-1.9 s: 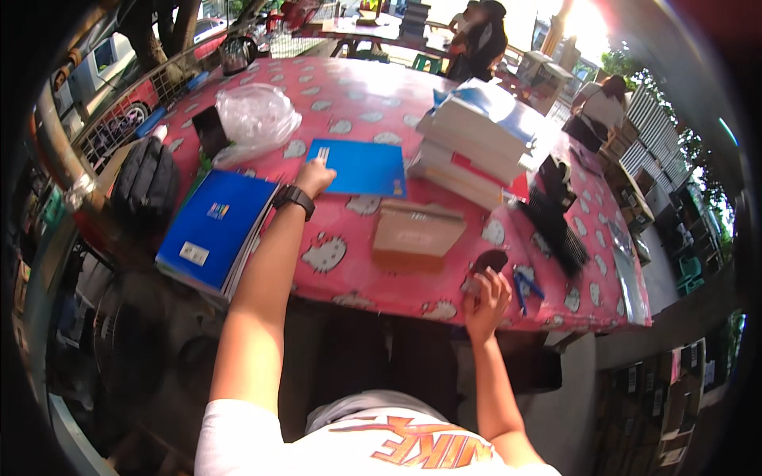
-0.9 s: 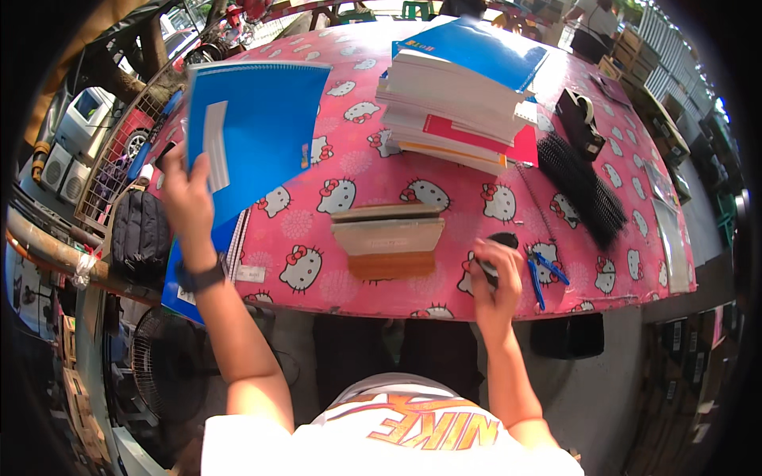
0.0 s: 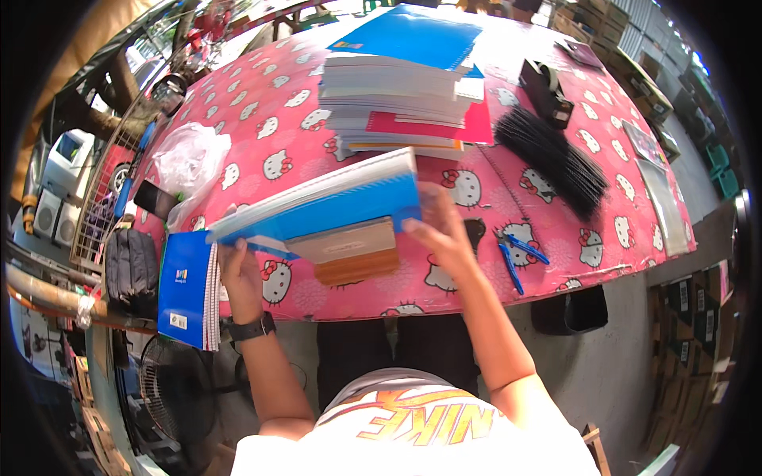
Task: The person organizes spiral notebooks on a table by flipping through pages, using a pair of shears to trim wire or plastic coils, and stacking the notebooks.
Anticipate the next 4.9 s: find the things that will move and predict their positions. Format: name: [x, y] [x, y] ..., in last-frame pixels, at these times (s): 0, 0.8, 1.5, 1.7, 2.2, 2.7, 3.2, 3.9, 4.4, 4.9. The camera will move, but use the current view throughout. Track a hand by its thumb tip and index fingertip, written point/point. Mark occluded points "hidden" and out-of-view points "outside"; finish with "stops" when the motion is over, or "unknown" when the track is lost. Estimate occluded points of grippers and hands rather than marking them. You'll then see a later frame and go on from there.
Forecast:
light blue notebook: [327, 205] [313, 240] [299, 232] [313, 256] [322, 244] [314, 238] [298, 222] [299, 229] [285, 228] [280, 233]
curved black rubber pad: [474, 233] [474, 233] [474, 233] [474, 233] [474, 233] [474, 233] [474, 233] [474, 233] [463, 244] [449, 249]
black spiral binding coil: [501, 178] [591, 152] [447, 237] [456, 236] [456, 255] [444, 229] [438, 223] [426, 216] [439, 258] [432, 271]
left hand: [239, 237]/[229, 209] [236, 219]/[185, 199] [416, 255]/[402, 236] [399, 299]/[400, 283] [383, 305]/[397, 285] [381, 290]/[399, 276] [405, 227]/[394, 180] [410, 250]/[404, 213] [405, 262]/[400, 245] [400, 259]/[396, 249]
right hand: [404, 228]/[412, 191] [595, 137]/[593, 131] [464, 241]/[451, 224] [468, 241]/[458, 224] [469, 251]/[455, 233] [458, 237]/[448, 215] [446, 226]/[438, 205] [432, 245]/[422, 203] [447, 253]/[470, 213] [471, 270]/[453, 243]

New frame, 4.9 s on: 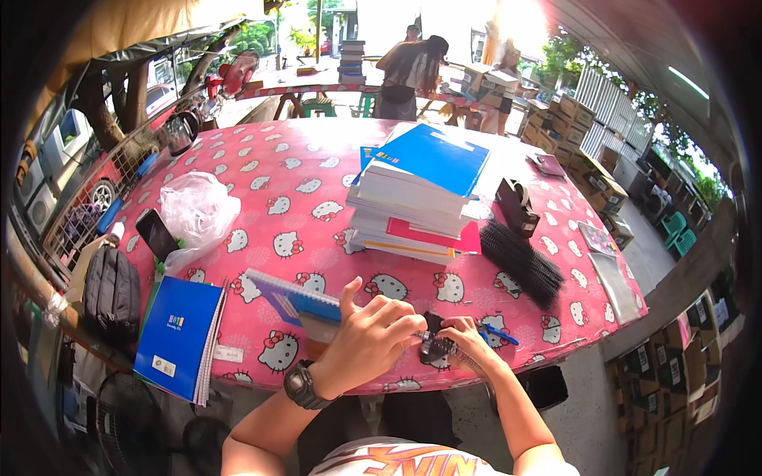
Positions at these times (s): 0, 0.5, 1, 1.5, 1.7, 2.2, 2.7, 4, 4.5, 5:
light blue notebook: [310, 305] [321, 303] [309, 306] [352, 313] [356, 313] [350, 312] [340, 304] [358, 314] [360, 313] [397, 333]
curved black rubber pad: [433, 337] [460, 305] [449, 296] [439, 281] [427, 270] [404, 272] [381, 260] [338, 258] [332, 252] hidden
black spiral binding coil: [438, 346] [477, 336] [438, 330] [447, 323] [453, 321] [438, 324] [421, 306] [379, 302] [381, 295] [420, 315]
left hand: [425, 333]/[420, 327] [430, 327]/[423, 318] [402, 329]/[387, 316] [389, 314]/[367, 284] [382, 311]/[360, 270] [376, 310]/[348, 261] [314, 282]/[264, 239] [290, 277]/[278, 257] [295, 277]/[282, 256] [366, 281]/[361, 263]
right hand: [452, 353]/[439, 331] [441, 333]/[442, 300] [474, 305]/[433, 303] [445, 289]/[413, 286] [423, 284]/[412, 276] [402, 278]/[387, 273] [382, 268]/[364, 272] [334, 253]/[329, 254] [331, 249]/[328, 249] [387, 305]/[388, 269]

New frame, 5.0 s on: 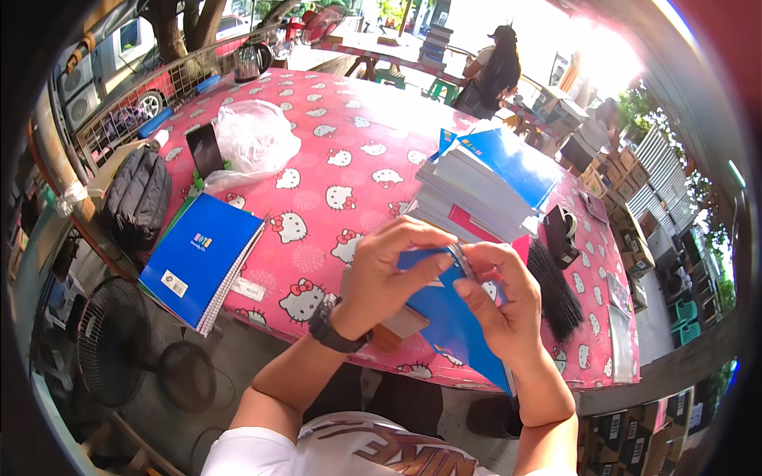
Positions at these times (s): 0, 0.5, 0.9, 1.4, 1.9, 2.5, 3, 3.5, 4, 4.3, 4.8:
light blue notebook: [455, 315] [458, 332] [452, 335] [449, 331] [446, 331] [156, 134] [206, 245] [203, 253] [222, 257] [226, 256] [226, 252]
stack of spiral notebooks with dark blue cover: [201, 259] [201, 259] [201, 259] [201, 259] [201, 259] [201, 259] [201, 259] [215, 278] [221, 270] [229, 269] [246, 274]
black spiral binding coil: [482, 303] [495, 297] [497, 307] [490, 275] [490, 272] hidden hidden hidden hidden hidden hidden
left hand: [439, 256]/[440, 238] [476, 293]/[478, 281] [484, 291]/[478, 275] [480, 281]/[478, 269] [475, 271]/[471, 245] [111, 233]/[101, 216] [145, 316]/[144, 315] [140, 280]/[145, 276] [149, 273]/[157, 268] [154, 268]/[166, 275] [168, 218]/[162, 214]
right hand: [456, 285]/[466, 250] [477, 293]/[495, 281] [494, 278]/[500, 276] [503, 268]/[495, 271] [496, 263]/[495, 259] [324, 72]/[314, 60] [263, 206]/[271, 198] [248, 205]/[252, 198] [279, 197]/[280, 204] [289, 200]/[290, 206] [258, 263]/[276, 247]

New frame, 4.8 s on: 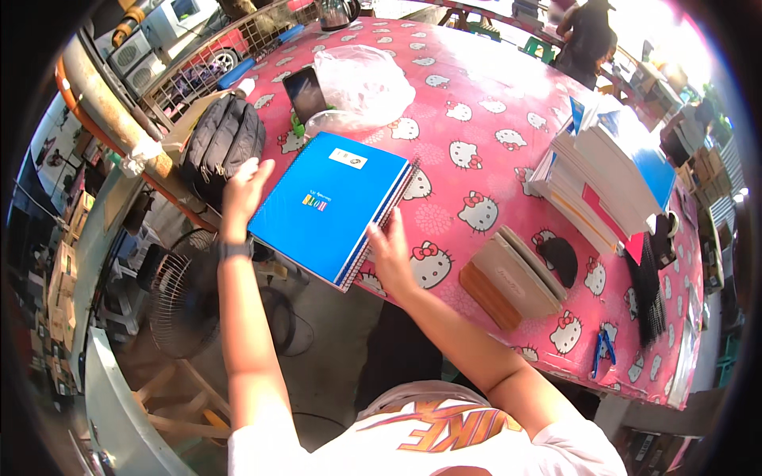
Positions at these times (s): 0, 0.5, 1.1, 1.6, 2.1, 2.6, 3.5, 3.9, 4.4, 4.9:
light blue notebook: [330, 206] [310, 203] [349, 212] [369, 198] stops
stack of spiral notebooks with dark blue cover: [355, 232] [352, 224] [388, 244] [422, 244] stops
wooden slotted book stand: [512, 278] [512, 278] [523, 275] [582, 255] stops
blue-handled cutters: [602, 351] [602, 351] [602, 351] [602, 351] [601, 340] [594, 345] [484, 220] [477, 214] [480, 216] [506, 231]
left hand: [260, 169]/[251, 165] [285, 166]/[281, 178] [354, 161]/[338, 135] [388, 231]/[374, 200] [434, 216]/[437, 185] [437, 205]/[434, 187] [459, 197]/[453, 192] [463, 199]/[455, 191] [461, 202]/[456, 193] [459, 194]/[454, 190]
right hand: [371, 221]/[389, 203] [338, 227]/[375, 209] [469, 314]/[473, 285] [523, 293]/[527, 276] [594, 348]/[611, 335] [588, 366]/[611, 332] [487, 236]/[498, 216] [482, 231]/[492, 210] [487, 230]/[496, 219] [497, 233]/[507, 220]

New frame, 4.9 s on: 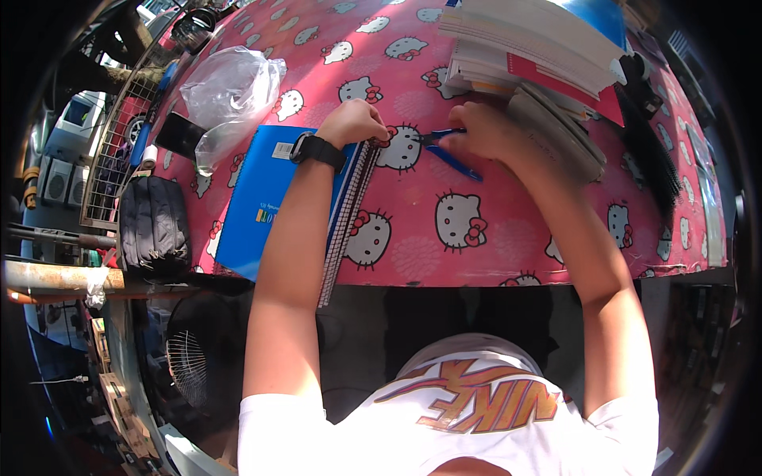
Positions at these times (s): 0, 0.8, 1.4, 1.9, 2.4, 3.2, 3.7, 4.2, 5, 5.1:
blue-handled cutters: [448, 150] [406, 146] [402, 144] [398, 138] stops
right hand: [439, 156]/[447, 136] [434, 152]/[423, 129] [427, 149]/[417, 133] [423, 146]/[415, 123] [419, 147]/[408, 120] [421, 142]/[416, 128] [415, 144]/[408, 121] [415, 153]/[412, 136] [416, 149]/[410, 126] [416, 151]/[411, 129]

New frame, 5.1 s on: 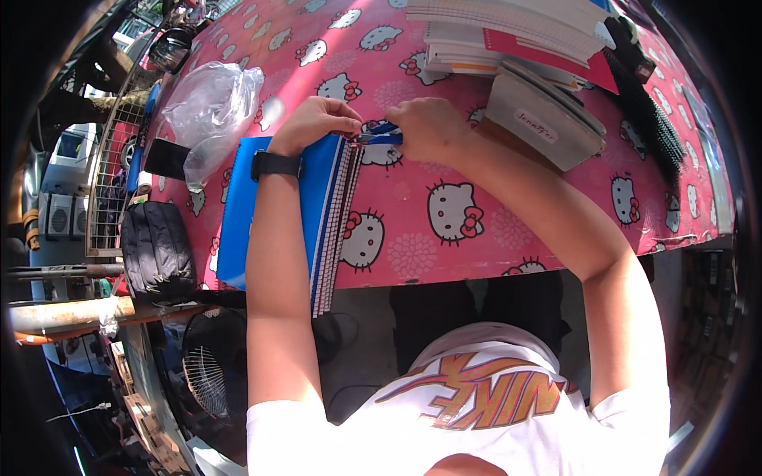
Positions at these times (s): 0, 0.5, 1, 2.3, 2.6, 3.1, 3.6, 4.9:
light blue notebook: [260, 214] [260, 214] [260, 214] [260, 214] [260, 214] [260, 214] [260, 214] [279, 218]
blue-handled cutters: [381, 133] [407, 129] [481, 191] [509, 177] stops
left hand: [358, 125]/[360, 123] [358, 116]/[360, 113] [418, 131]/[391, 108] [409, 151]/[398, 147] [522, 225]/[521, 213] [564, 251]/[575, 241] [531, 257]/[537, 245] [285, 297]/[301, 278]
right hand: [404, 142]/[396, 120] [430, 151]/[425, 123] [484, 209]/[496, 162] [482, 208]/[464, 202] [498, 188]/[483, 192] [720, 294]/[718, 289] [700, 296]/[693, 299] [529, 198]/[518, 149]

